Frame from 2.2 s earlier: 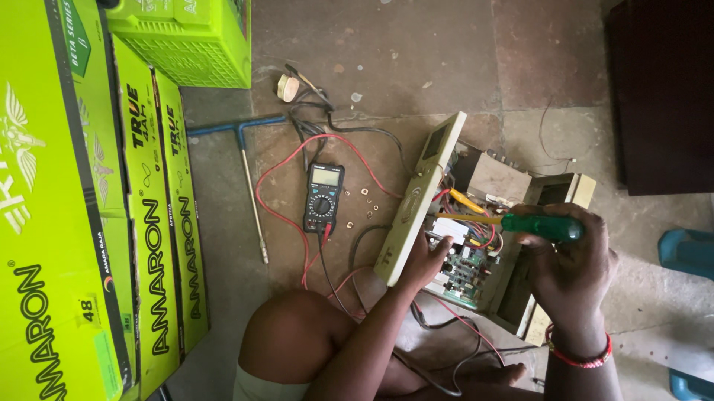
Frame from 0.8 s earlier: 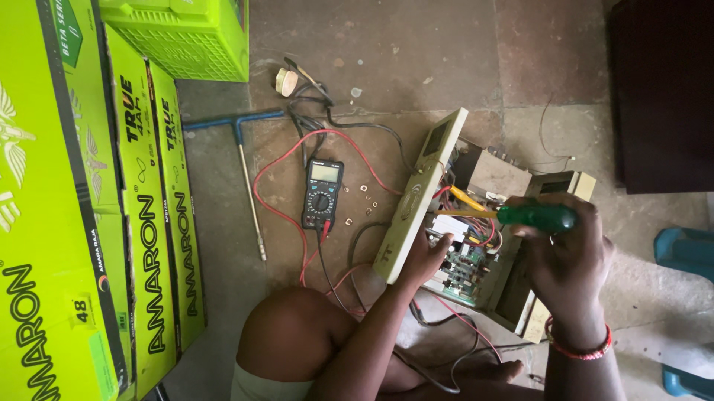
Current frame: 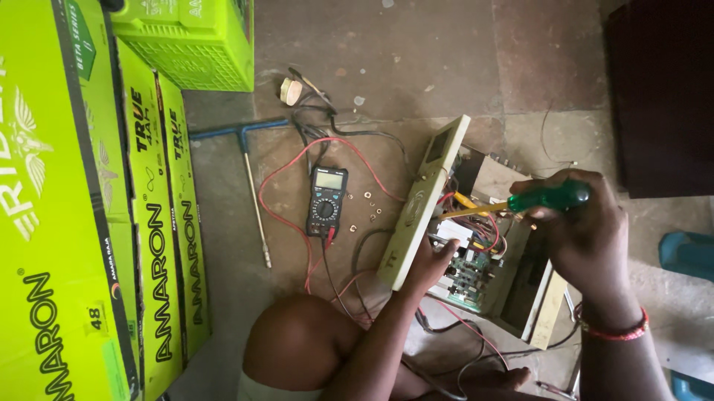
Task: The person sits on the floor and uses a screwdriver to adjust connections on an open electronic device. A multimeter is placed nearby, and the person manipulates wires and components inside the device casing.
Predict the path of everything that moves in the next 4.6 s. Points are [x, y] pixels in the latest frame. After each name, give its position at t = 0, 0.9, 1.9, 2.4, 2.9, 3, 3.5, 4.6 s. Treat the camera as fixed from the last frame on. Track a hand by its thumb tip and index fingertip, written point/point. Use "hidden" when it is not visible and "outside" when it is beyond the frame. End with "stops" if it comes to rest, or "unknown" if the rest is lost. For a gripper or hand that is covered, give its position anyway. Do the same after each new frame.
green-handled screwdriver with yellow shaft: [511, 204] [510, 189] [512, 200] [512, 211] [508, 217] [509, 216] stops
right hand: [538, 203]/[554, 180] [539, 193]/[540, 168] [537, 206]/[542, 179] [532, 221]/[559, 190] [522, 224]/[565, 202] [524, 225]/[568, 202] [526, 221]/[576, 199] [527, 214]/[571, 194]

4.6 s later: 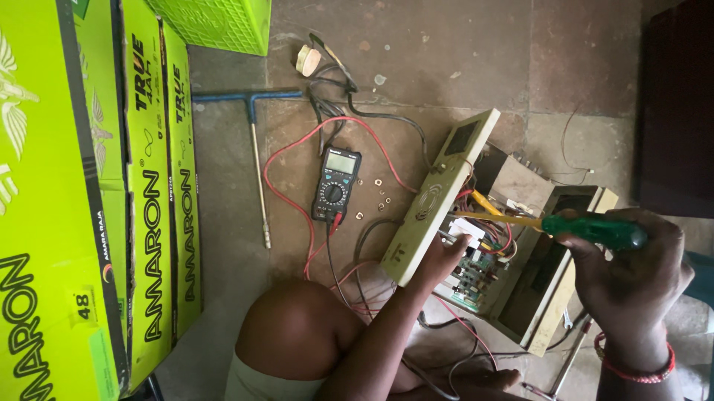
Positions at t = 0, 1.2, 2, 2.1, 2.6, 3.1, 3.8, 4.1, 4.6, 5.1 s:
green-handled screwdriver with yellow shaft: [544, 224] [587, 190] [590, 187] [590, 187] [584, 188] [583, 188] [582, 190] [586, 197] [588, 205] [590, 192]
left hand: [471, 240]/[441, 218] [471, 233]/[442, 220] [473, 235]/[440, 212] [473, 235]/[440, 213] [472, 236]/[438, 215] [471, 236]/[440, 217] [470, 234]/[439, 214] [472, 234]/[442, 216] [477, 237]/[453, 219] [485, 233]/[457, 211]
right hand: [565, 231]/[617, 215] [632, 190]/[652, 183] [636, 180]/[628, 183] [634, 181]/[628, 185] [624, 184]/[634, 184] [622, 185]/[633, 186] [627, 187]/[639, 175] [632, 196]/[629, 191] [630, 204]/[620, 208] [598, 196]/[606, 181]

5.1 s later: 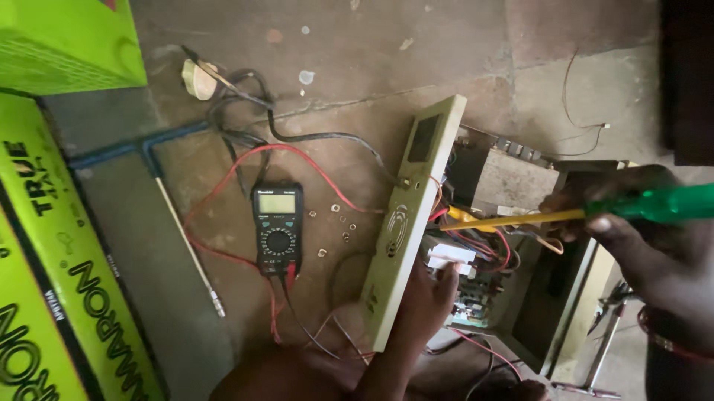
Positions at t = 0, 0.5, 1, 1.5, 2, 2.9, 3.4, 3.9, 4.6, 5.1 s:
green-handled screwdriver with yellow shaft: [581, 213] [509, 256] [500, 281] [544, 276] [575, 268] [576, 254] [569, 247] [565, 245] [565, 245] [553, 244]
right hand: [593, 220]/[601, 195] [505, 273]/[513, 236] [473, 278]/[483, 259] [459, 251]/[458, 242] [473, 247]/[480, 238] [475, 238]/[479, 234] [470, 238]/[473, 232] [467, 238]/[470, 234] stops

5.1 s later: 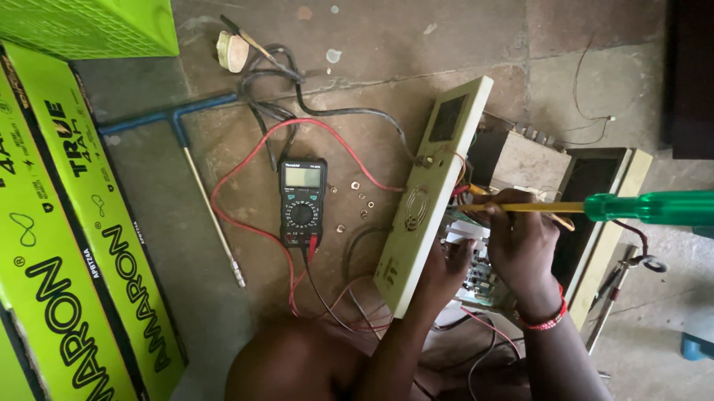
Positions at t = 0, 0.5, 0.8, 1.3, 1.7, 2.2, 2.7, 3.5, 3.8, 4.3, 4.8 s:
green-handled screwdriver with yellow shaft: [585, 207] [586, 216] [588, 221] [591, 225] [599, 226] [584, 213] [565, 209] [548, 206] [541, 207] [539, 209] [533, 206]
right hand: [494, 204]/[498, 201] [492, 207]/[497, 203] [492, 209]/[499, 205] [495, 210]/[501, 204] [500, 210]/[504, 207] [490, 208]/[496, 204] [480, 208]/[485, 201] [477, 212]/[477, 201] [476, 219]/[474, 203] stops

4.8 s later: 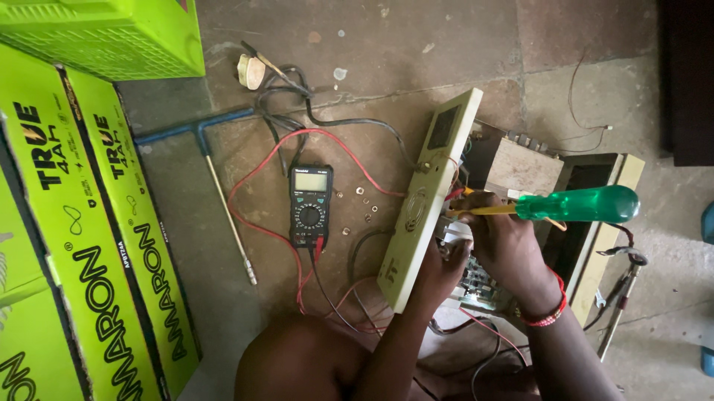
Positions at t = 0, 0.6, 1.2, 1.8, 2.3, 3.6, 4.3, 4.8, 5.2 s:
green-handled screwdriver with yellow shaft: [524, 207] [525, 209] [553, 206] [558, 199] [571, 205] [555, 225] [543, 241] [548, 248] [567, 251]
right hand: [466, 219]/[466, 206] [466, 218]/[462, 205] [480, 207]/[479, 202] [480, 206]/[484, 197] [483, 207]/[491, 201] [482, 209]/[483, 203] [478, 220]/[483, 212] [479, 224]/[483, 213] [486, 224]/[490, 218]

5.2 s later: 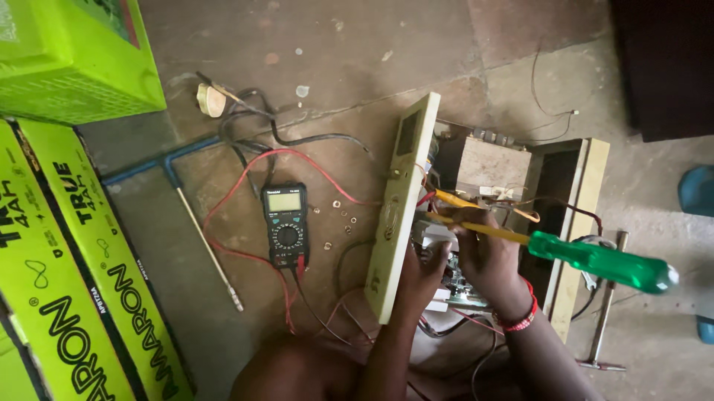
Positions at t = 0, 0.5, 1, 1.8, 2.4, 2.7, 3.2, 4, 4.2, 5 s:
green-handled screwdriver with yellow shaft: [535, 243] [517, 234] [532, 244] [518, 238] [523, 249] [525, 251] [538, 261] [562, 241] [555, 236] [549, 220]
left hand: [451, 244]/[421, 221] [450, 248]/[422, 218] [451, 245]/[417, 218] [449, 244]/[427, 218] [452, 248]/[428, 213] [454, 247]/[427, 213] [453, 247]/[428, 218] [446, 241]/[408, 216] stops

